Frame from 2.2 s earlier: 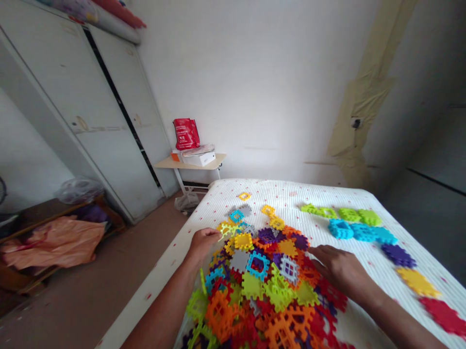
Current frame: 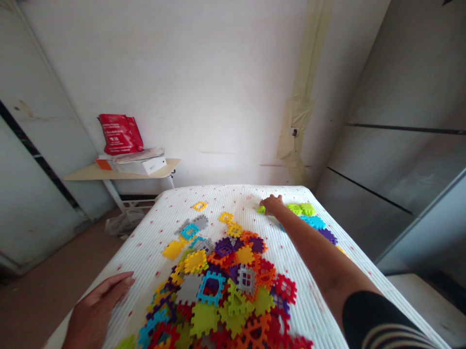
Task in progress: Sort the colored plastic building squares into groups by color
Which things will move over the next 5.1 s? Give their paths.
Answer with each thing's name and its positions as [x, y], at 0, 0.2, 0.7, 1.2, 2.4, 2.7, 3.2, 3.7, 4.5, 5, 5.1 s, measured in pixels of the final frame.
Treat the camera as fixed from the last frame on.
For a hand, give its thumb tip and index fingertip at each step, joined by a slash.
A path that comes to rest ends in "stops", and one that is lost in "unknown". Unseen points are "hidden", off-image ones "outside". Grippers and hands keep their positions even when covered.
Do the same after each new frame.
lime green window square: hidden hidden hidden hidden [191, 241] [204, 241] [240, 256] [258, 264] [278, 206] stops
yellow frame square: [195, 261] [195, 261] [195, 261] [195, 261] [195, 261] [208, 257] [237, 281] [246, 291] [232, 299] stops
left hand: [134, 279]/[132, 276] [135, 279]/[132, 276] [136, 277]/[136, 276] [184, 260]/[179, 269] [184, 249]/[182, 243] [196, 247]/[193, 242] [241, 265]/[236, 262] [253, 271]/[246, 269] [223, 294]/[233, 284] [225, 299]/[232, 283] [221, 299]/[228, 281]
right hand: [268, 213]/[261, 206] [267, 211]/[262, 208] [267, 211]/[261, 208] [260, 236]/[251, 231] [266, 264]/[262, 263] [265, 260]/[260, 259] [248, 284]/[247, 247] [256, 280]/[250, 249] [285, 213]/[277, 203] [285, 214]/[275, 206] [285, 213]/[275, 207]

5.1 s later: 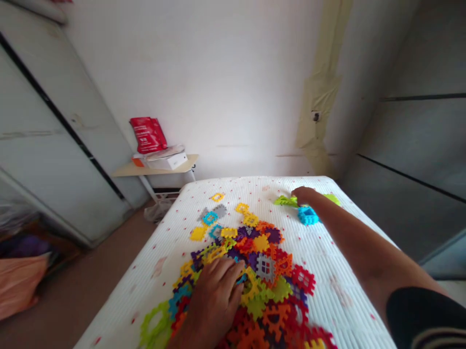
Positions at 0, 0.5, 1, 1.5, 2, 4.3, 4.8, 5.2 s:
lime green cutout square: hidden hidden hidden hidden [208, 238] [294, 198] hidden hidden
left hand: [235, 282]/[242, 266] [200, 257]/[202, 254] [200, 255]/[204, 254] [202, 259]/[211, 251] [202, 239]/[202, 236] [151, 272]/[150, 276] [174, 260]/[177, 259] [229, 246]/[228, 240]
right hand: [301, 205]/[290, 199] [294, 201]/[284, 191] [286, 222]/[278, 207] [289, 226]/[281, 211] [285, 228]/[277, 213] [302, 206]/[292, 196] [298, 200]/[287, 188] [296, 215]/[290, 203]

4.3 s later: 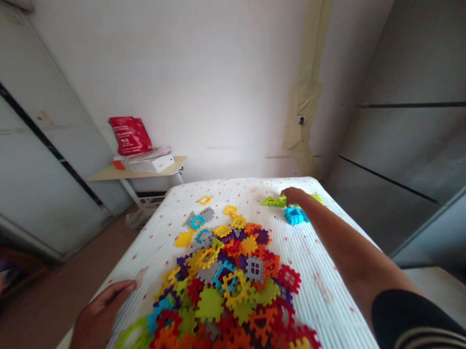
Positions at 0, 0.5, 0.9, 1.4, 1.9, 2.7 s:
lime green building piece: hidden hidden [215, 245] [219, 241] [221, 231] [227, 233]
left hand: [130, 284]/[130, 288] [157, 270]/[161, 267] [216, 251]/[216, 244] [219, 247]/[220, 238] [226, 237]/[216, 223] [221, 239]/[223, 238]
right hand: [290, 206]/[280, 197] [285, 200]/[275, 189] [283, 216]/[277, 204] [307, 208]/[303, 195] [245, 230]/[241, 233] [234, 236]/[231, 230]

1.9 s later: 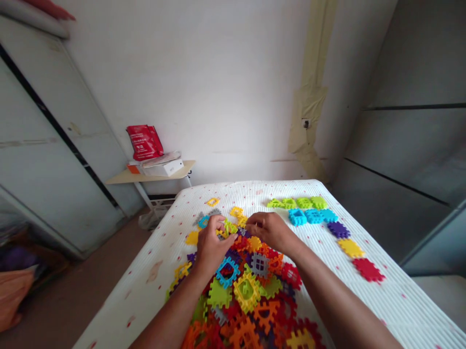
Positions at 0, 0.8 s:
left hand: [232, 234]/[224, 221] [228, 236]/[229, 235]
right hand: [249, 227]/[246, 231] [240, 234]/[237, 228]

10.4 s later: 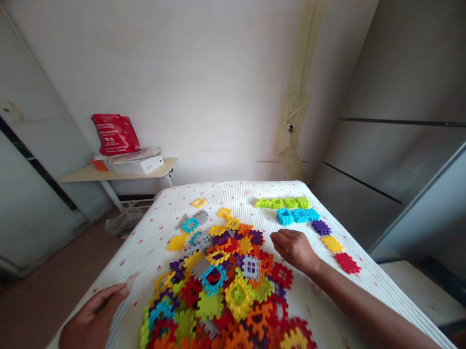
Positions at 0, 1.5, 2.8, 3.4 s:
lime green cutout square: hidden hidden [249, 248] [282, 243]
lime green window square: hidden hidden [235, 258] [145, 255]
right hand: [276, 237]/[275, 241] [286, 254]/[282, 254] [265, 259]/[262, 254] [297, 251]/[287, 247]

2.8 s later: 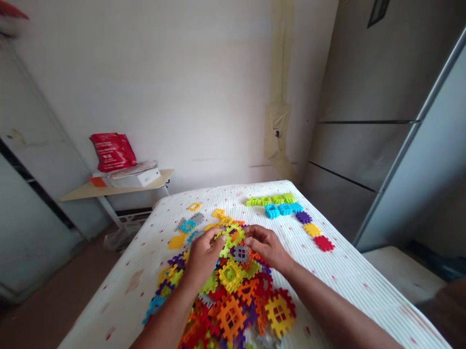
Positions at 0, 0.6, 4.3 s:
lime green cutout square: [235, 234] [270, 234] hidden
lime green window square: [224, 243] [149, 248] [147, 271]
left hand: [224, 237]/[224, 234] [155, 241]/[149, 236] [149, 260]/[147, 261]
right hand: [247, 239]/[246, 238] [282, 239]/[273, 237] [261, 197]/[254, 187]

